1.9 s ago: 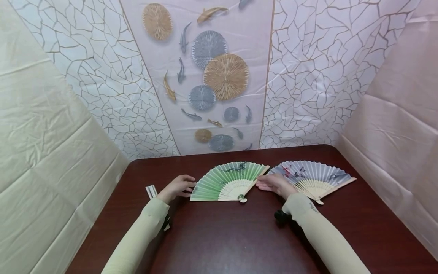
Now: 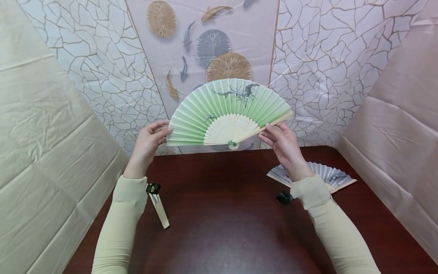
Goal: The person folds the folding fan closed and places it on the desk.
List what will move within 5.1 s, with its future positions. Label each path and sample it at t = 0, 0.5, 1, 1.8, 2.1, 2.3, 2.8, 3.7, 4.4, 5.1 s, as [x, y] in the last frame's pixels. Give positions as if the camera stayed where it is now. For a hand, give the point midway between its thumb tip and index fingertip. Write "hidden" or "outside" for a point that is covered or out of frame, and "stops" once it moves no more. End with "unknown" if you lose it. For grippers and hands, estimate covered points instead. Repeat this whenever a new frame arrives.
green folding fan: [231, 113] [233, 109] [239, 115] [240, 112] [240, 107] [241, 107] [236, 109] [240, 124] [232, 131] [229, 134]
left hand: [177, 126] [172, 127] [168, 136] [163, 138] [175, 139] [183, 140] [208, 146] [219, 156] [216, 158] [213, 160]
right hand: [270, 123] [277, 124] [287, 135] [294, 138] [295, 138] [295, 138] [292, 137] [271, 148] [262, 150] [258, 152]

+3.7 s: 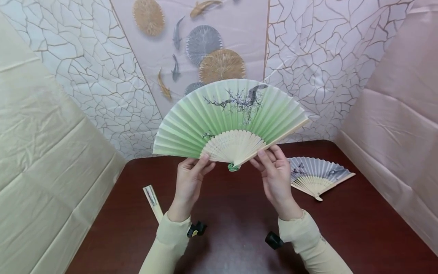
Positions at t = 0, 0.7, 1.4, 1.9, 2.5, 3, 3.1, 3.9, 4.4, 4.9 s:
green folding fan: [233, 123] [225, 130] [222, 133] [223, 133] [223, 134] [224, 132] [224, 133] [224, 136] [224, 139] [226, 145]
right hand: [265, 146] [256, 149] [252, 151] [253, 150] [253, 150] [253, 149] [253, 149] [252, 150] [250, 153] [248, 157]

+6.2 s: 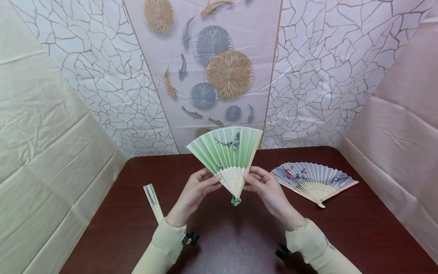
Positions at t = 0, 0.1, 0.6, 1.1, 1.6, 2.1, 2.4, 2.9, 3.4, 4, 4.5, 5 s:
green folding fan: [228, 161] [228, 161] [229, 165] [230, 165] [231, 167] [230, 168] [231, 170] [232, 172] [232, 173] [231, 173] stops
left hand: [224, 172] [225, 172] [227, 173] [228, 174] [230, 175] [230, 176] [231, 177] stops
right hand: [247, 172] [247, 173] [245, 175] [245, 176] [244, 177] [242, 178] [242, 179] [241, 180] [241, 181] [239, 182] stops

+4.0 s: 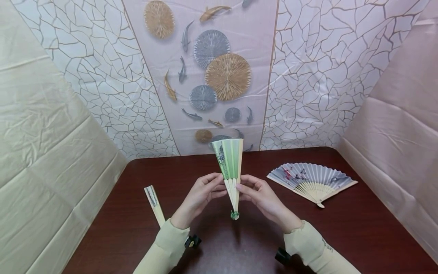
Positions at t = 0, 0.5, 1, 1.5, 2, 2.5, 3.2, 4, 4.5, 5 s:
green folding fan: [231, 174] [230, 174] [231, 176] [230, 177] [230, 178] [227, 178] [221, 167] [214, 162] [213, 172] [213, 179]
left hand: [230, 176] [231, 177] [232, 178] [233, 179] [233, 180] [231, 179] [221, 166] [207, 151] [203, 156] [204, 164]
right hand: [238, 182] [237, 184] [237, 185] [237, 183] [238, 184] [236, 189] [236, 190] [229, 183] [227, 188] [227, 194]

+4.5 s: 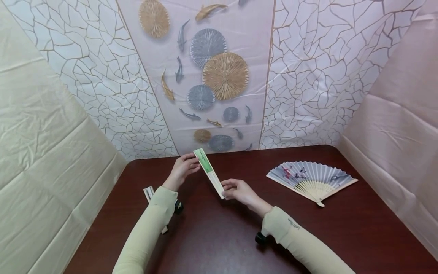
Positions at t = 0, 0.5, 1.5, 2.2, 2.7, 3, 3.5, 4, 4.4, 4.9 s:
green folding fan: [211, 173] [212, 179] [211, 181] stops
left hand: [201, 156] [203, 164] [202, 168] [222, 160] [243, 159] [252, 161] [265, 167] [269, 169] stops
right hand: [226, 188] [226, 194] [227, 195] [261, 177] [309, 162] [336, 165] [358, 179] [351, 185] [343, 185] [338, 184]

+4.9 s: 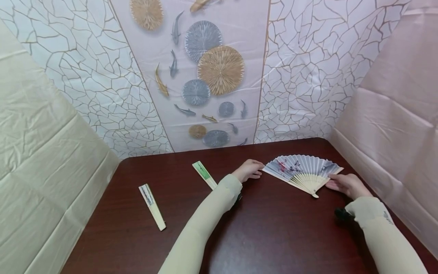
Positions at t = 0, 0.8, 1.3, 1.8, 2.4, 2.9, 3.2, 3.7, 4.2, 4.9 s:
lavender folding fan with red blossoms: [305, 174] [301, 155] [297, 136] [290, 121] [281, 112] [273, 112] [267, 113] [264, 117] [264, 120] [260, 126]
left hand: [268, 165] [256, 156] [247, 147] [235, 138] [217, 134] [212, 134] [211, 131] [211, 133] [213, 133] [215, 132]
right hand: [331, 176] [328, 160] [331, 143] [328, 131] [322, 123] [314, 123] [310, 126] [306, 129] [305, 132] [298, 134]

